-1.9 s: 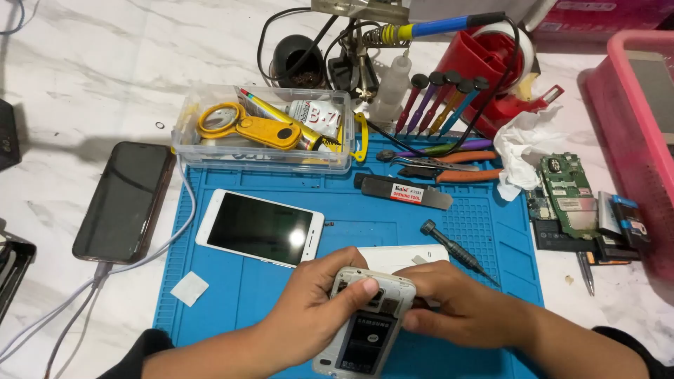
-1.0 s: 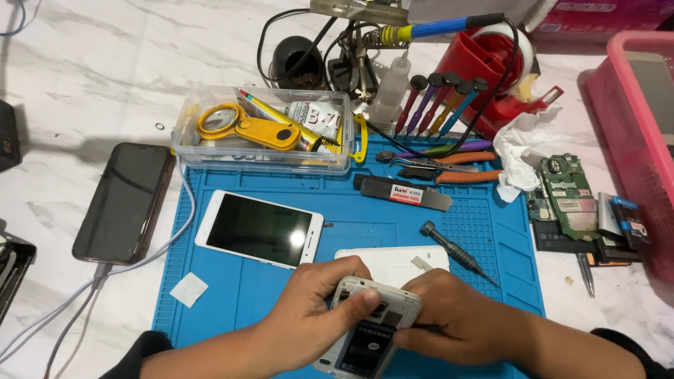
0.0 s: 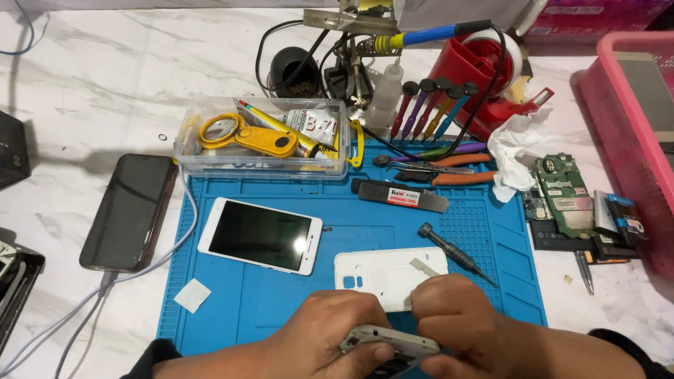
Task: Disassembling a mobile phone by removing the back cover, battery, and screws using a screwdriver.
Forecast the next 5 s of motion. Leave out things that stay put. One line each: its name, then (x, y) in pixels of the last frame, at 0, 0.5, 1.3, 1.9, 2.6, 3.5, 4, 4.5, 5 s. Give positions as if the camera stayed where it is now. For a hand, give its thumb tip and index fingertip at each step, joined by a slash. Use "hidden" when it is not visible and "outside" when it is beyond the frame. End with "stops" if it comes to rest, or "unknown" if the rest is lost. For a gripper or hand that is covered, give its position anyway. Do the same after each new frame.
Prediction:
white Samsung phone with exposed battery: (388, 356) (398, 369) (388, 334) (389, 321) (329, 278) (380, 297) stops
white phone back cover: (390, 278) (390, 278) (390, 278) (390, 278) (390, 278) (390, 278) (390, 278) (390, 278) (426, 295)
left hand: (387, 344)/(386, 337) (401, 371)/(388, 353) (400, 323)/(404, 312) (385, 300)/(397, 277) (309, 258)/(319, 226) (368, 281)/(364, 224) (372, 284)/(384, 251) (374, 288)/(387, 263) (373, 290)/(389, 266)
right hand: (423, 357)/(442, 351) (419, 367)/(443, 358) (419, 307)/(425, 321) (425, 308)/(425, 324) (410, 255)/(407, 251) (416, 266)/(419, 256) (415, 261)/(413, 245) (427, 242)/(417, 225) (407, 245)/(404, 240)

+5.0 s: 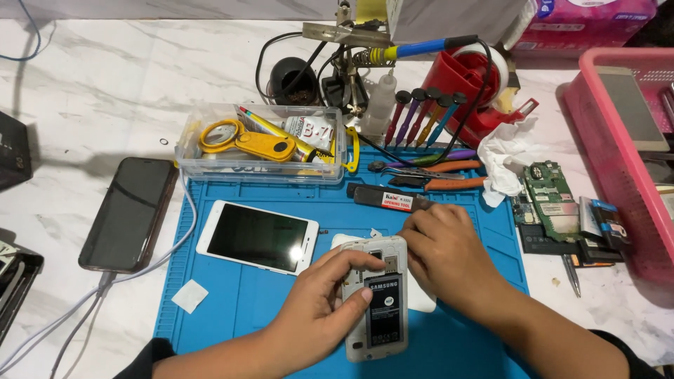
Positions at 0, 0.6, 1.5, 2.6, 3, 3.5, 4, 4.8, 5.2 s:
white Samsung phone with exposed battery: (377, 299) (375, 297) (374, 299) (372, 299) (373, 300) (374, 300) (374, 301) (378, 296) (401, 277)
white phone back cover: (417, 291) (418, 300) (347, 316) stops
small grey plastic strip: (376, 233) (376, 233) hidden (386, 262) (379, 273) (374, 286) (374, 289) (370, 291) (332, 255)
left hand: (368, 289)/(383, 266) (368, 289)/(382, 264) (369, 295)/(385, 271) (369, 293)/(384, 271) (370, 293)/(382, 276) (371, 291)/(379, 286) (374, 293)/(379, 290) (367, 289)/(368, 296) (336, 259)/(335, 263)
right hand: (401, 248)/(398, 243) (391, 250)/(390, 242) (404, 244)/(406, 243) (397, 270)/(399, 267) (392, 287)/(393, 284) (392, 297)/(389, 291) (384, 300)/(389, 290) (392, 288)/(388, 253) (416, 269)/(420, 245)

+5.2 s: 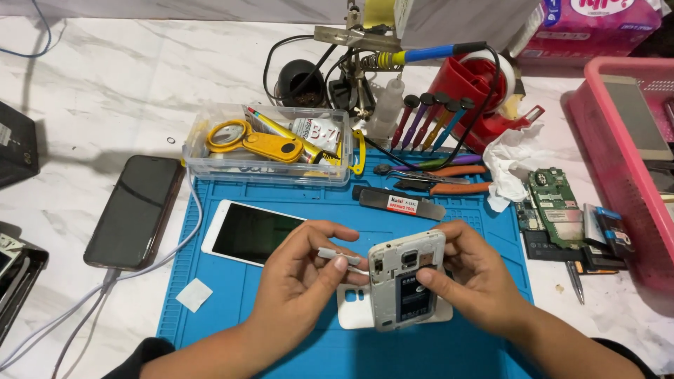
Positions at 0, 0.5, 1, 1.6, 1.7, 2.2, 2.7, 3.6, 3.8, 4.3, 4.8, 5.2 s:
white Samsung phone with exposed battery: (405, 280) (410, 276) (403, 288) (401, 294) (401, 294) (404, 291) (404, 288) (404, 296) (404, 299) (407, 308) stops
small grey plastic strip: (339, 256) (346, 255) (360, 262) (358, 266) (358, 266) (360, 271) (368, 266) (357, 269) (358, 272) (361, 274) (365, 277) (368, 279)
left hand: (344, 260)/(342, 264) (351, 261)/(350, 263) (367, 277)/(351, 260) (369, 278)/(362, 253) (368, 279)/(361, 255) (361, 269)/(351, 267) (369, 278)/(354, 280) (370, 278)/(358, 271) (370, 279)/(358, 276) (379, 293)/(372, 296) (379, 293)/(378, 273) (380, 299)/(376, 268)
right hand: (422, 272)/(425, 249) (424, 269)/(428, 245) (414, 278)/(418, 257) (412, 286)/(413, 263) (412, 286)/(413, 263) (415, 284)/(416, 263) (419, 280)/(423, 260) (417, 292)/(421, 269) (418, 294)/(421, 272) (414, 296)/(418, 290) (412, 293)/(419, 292) (412, 291)/(422, 291)

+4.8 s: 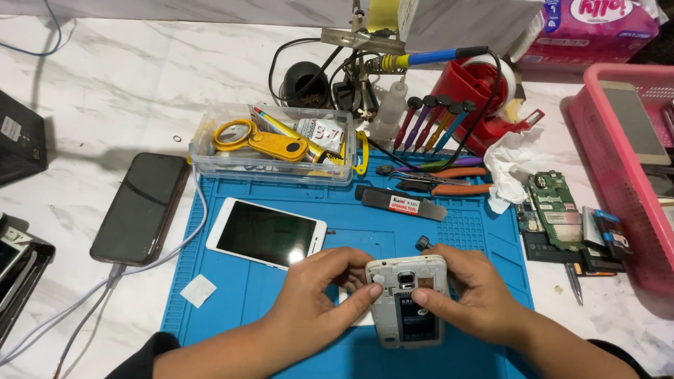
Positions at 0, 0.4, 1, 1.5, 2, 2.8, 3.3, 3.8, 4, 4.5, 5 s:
left hand: (381, 288)/(381, 268) (383, 294)/(379, 263) (376, 290)/(372, 261) (382, 294)/(377, 284) (380, 291)/(373, 283) (385, 293)/(378, 292) (388, 306)/(374, 300) (385, 297)/(387, 298) (384, 297)/(381, 308) (375, 291)/(383, 284) (363, 273)/(379, 303)
right hand: (414, 289)/(420, 288) (413, 287)/(424, 288) (414, 286)/(424, 288) (414, 289)/(417, 288) (415, 290)/(418, 287) (414, 288)/(422, 288) (415, 293)/(420, 292) (416, 300)/(419, 296) stops

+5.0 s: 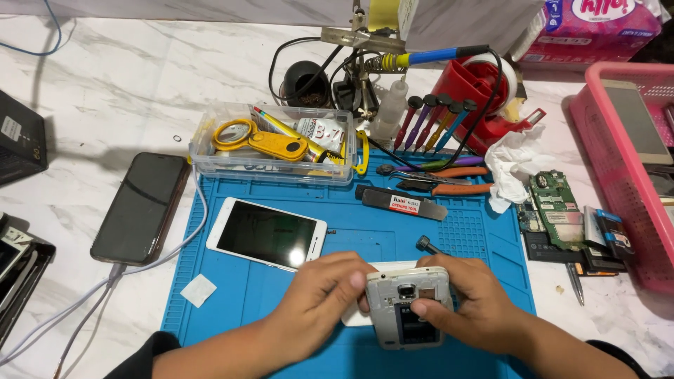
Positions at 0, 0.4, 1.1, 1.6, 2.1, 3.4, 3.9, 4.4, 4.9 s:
white Samsung phone with exposed battery: (408, 308) (389, 313) (383, 310) (403, 263) (424, 280) (384, 292) (302, 205) (316, 211) (317, 212)
left hand: (363, 273)/(379, 303) (363, 282)/(364, 301) (336, 259)/(345, 304) (350, 263)/(373, 291) (396, 337)/(387, 347) (379, 294)/(389, 284) (285, 215)/(292, 191) (302, 220)/(309, 197) (304, 220)/(309, 196)
right hand: (415, 301)/(414, 291) (408, 318)/(396, 298) (404, 362)/(400, 351) (411, 314)/(377, 309) (425, 308)/(393, 302) (404, 340)/(389, 334) (435, 269)/(438, 249) (457, 241)/(440, 220) (459, 258)/(439, 221)

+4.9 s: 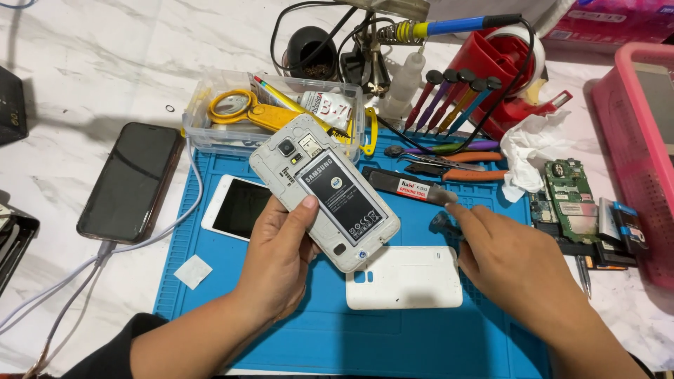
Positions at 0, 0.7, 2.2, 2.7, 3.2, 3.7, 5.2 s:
white Samsung phone with exposed battery: (324, 194) (328, 194) (403, 255) stops
dark grey precision screwdriver: (450, 232) (427, 295) (464, 244) (468, 247) (471, 258) (478, 272) (461, 282)
tiny dark screw: (399, 299) (399, 300) (401, 286) (398, 281) (399, 281) hidden hidden
left hand: (310, 202)/(315, 176) (315, 203)/(320, 182) (395, 283)/(404, 272) (394, 280)/(400, 278) (396, 281)/(401, 281) (395, 280)/(407, 246) (385, 280)/(361, 190)
right hand: (471, 247)/(452, 208) (421, 304)/(432, 267) (466, 255)/(509, 215) (463, 262)/(519, 225) (464, 275)/(532, 241) (469, 283)/(542, 271) (458, 296)/(518, 275)

